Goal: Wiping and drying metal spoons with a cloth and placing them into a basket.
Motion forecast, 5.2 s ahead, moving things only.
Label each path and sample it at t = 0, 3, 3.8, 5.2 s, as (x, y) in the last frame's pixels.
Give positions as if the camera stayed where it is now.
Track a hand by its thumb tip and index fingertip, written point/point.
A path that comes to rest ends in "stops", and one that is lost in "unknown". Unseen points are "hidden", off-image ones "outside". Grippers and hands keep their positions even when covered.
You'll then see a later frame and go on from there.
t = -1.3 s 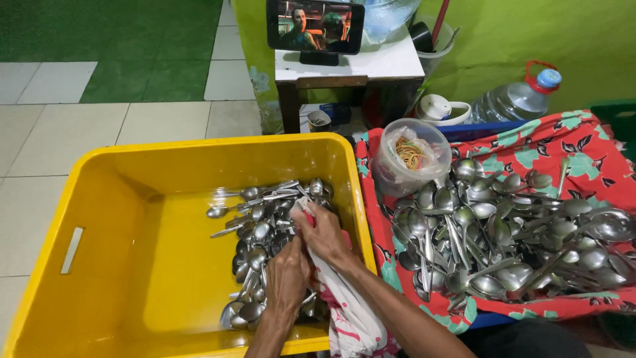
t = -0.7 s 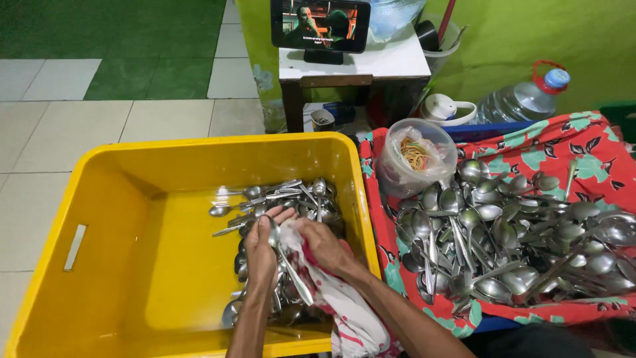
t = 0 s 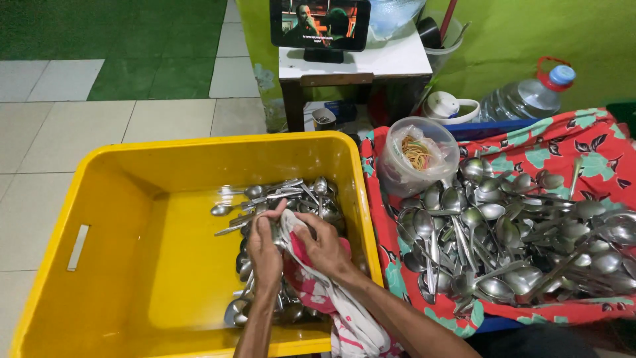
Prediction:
pink and white cloth: (331, 293) (345, 282) (390, 313) (338, 316)
left hand: (263, 219)/(282, 216) outside (280, 247)/(279, 246) (256, 229)/(261, 231)
right hand: (298, 230)/(294, 218) (368, 254)/(348, 234) (415, 276)/(401, 274) (291, 266)/(297, 270)

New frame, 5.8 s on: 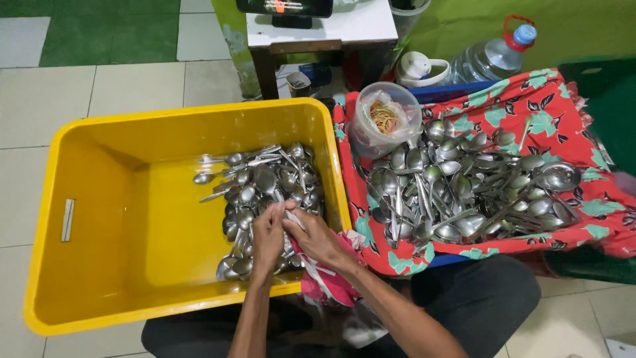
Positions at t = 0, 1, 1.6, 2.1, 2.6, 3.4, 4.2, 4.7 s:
pink and white cloth: (328, 273) (318, 262) (318, 261) (323, 267) (319, 260) (313, 264) (328, 270) (323, 260)
bunch of metal spoons: (273, 195) (274, 211) (269, 211) (273, 217) (283, 213) (276, 233) (256, 212) (277, 208)
left hand: (277, 207)/(292, 205) (273, 226)/(283, 235) (267, 228)/(278, 228) (275, 233)/(284, 234) (281, 233)/(282, 233) (263, 202)/(273, 192) (231, 201)/(245, 197) (278, 219)/(283, 208)
right hand: (285, 226)/(289, 230) (279, 197)/(281, 199) (287, 196)/(277, 184) (275, 210)/(272, 208) (294, 189)/(291, 193) (290, 201)/(285, 199) (284, 237)/(280, 231) (287, 204)/(278, 196)

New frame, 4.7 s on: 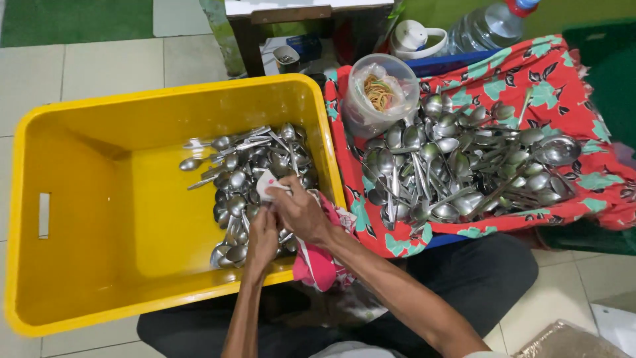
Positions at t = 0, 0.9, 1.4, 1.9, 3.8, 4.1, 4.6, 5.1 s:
pink and white cloth: (318, 254) (314, 260) (315, 254) (320, 258) (370, 327) (376, 288) (333, 283) (370, 278)
left hand: (270, 212)/(275, 200) (260, 196)/(272, 188) (248, 193)/(263, 190) (246, 185)/(268, 188) (271, 297)/(283, 281) (311, 268)/(318, 217) (325, 288)/(331, 275) (358, 294)/(334, 245)
right hand: (278, 197)/(269, 189) (273, 204)/(265, 192) (281, 194)/(280, 190) (272, 210)/(268, 212) (479, 324)/(454, 305) (428, 293)/(403, 269) (384, 238)/(328, 223) (397, 289)/(382, 256)

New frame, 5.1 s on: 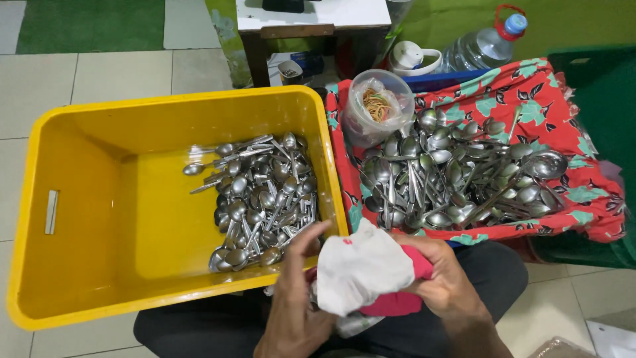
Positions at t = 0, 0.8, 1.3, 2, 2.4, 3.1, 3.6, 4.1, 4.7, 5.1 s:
pink and white cloth: (368, 273) (353, 214) (341, 220) (332, 223) (336, 240) (333, 235) (323, 230) (330, 238) (318, 224) (332, 234)
bunch of metal spoons: hidden hidden hidden (252, 213) (269, 212) (277, 204) (274, 206) (271, 211) (276, 202) (270, 206)
left hand: (355, 288)/(334, 239) (340, 293)/(330, 279) (275, 212)/(272, 215) (253, 218)/(259, 217) (264, 222)/(272, 229) (269, 223)/(276, 230) (265, 221)/(276, 222) stops
right hand: (392, 285)/(379, 253) (368, 177)/(360, 161) (335, 177)/(332, 174) (313, 173)/(311, 163) (280, 198)/(278, 189) (288, 189)/(292, 179) (295, 172)/(299, 166) (276, 194)/(269, 181) (290, 171)/(289, 167) (271, 194)/(279, 176)

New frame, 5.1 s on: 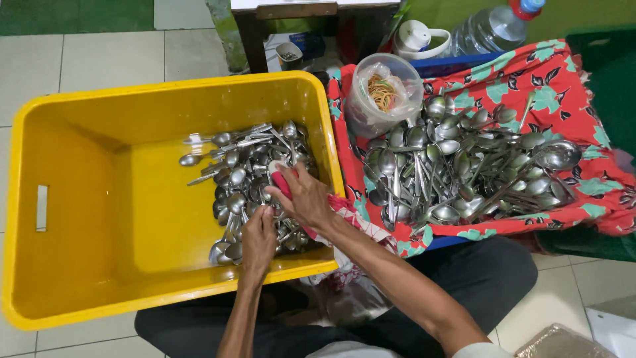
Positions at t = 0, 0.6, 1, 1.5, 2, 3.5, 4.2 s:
pink and white cloth: (336, 227) (334, 222) (326, 229) (332, 218) (370, 291) (311, 211) (307, 267)
bunch of metal spoons: (270, 199) (277, 186) (258, 188) (278, 180) (280, 207) (305, 205) (255, 206)
left hand: (270, 212)/(280, 219) (277, 215)/(286, 221) (264, 214)/(274, 216) (287, 213)/(297, 221) (289, 259)/(303, 268) (320, 239)/(313, 224) (258, 179)/(283, 194)
right hand: (271, 186)/(279, 167) (291, 169)/(292, 162) (277, 189)/(275, 189) (319, 187)/(314, 172) (417, 261)/(389, 232) (313, 178)/(309, 196) (284, 231)/(297, 252)

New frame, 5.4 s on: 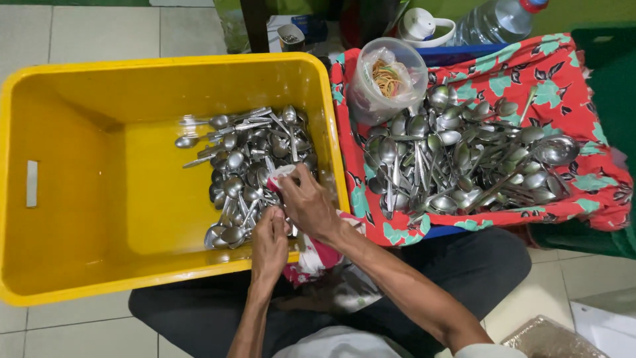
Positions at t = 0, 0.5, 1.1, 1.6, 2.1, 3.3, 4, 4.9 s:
pink and white cloth: (316, 244) (316, 241) (320, 224) (315, 249) (318, 249) (312, 270) (316, 266) (334, 218)
bunch of metal spoons: (277, 201) (271, 201) (276, 204) (287, 237) (256, 205) hidden hidden hidden
bunch of metal spoons: hidden hidden hidden hidden hidden hidden (241, 177) (257, 185)
left hand: (277, 216)/(287, 226) (268, 219)/(281, 216) (276, 226)/(277, 217) (269, 194)/(270, 181) (242, 185)/(258, 174) (288, 193)/(294, 188) (244, 200)/(244, 196) (249, 206)/(260, 209)
right hand: (282, 190)/(283, 190) (291, 190)/(281, 180) (311, 165)/(305, 162) (281, 189)/(277, 196) (274, 216)/(267, 211) (270, 273)/(270, 265) (282, 263)/(279, 257) (286, 164)/(281, 153)

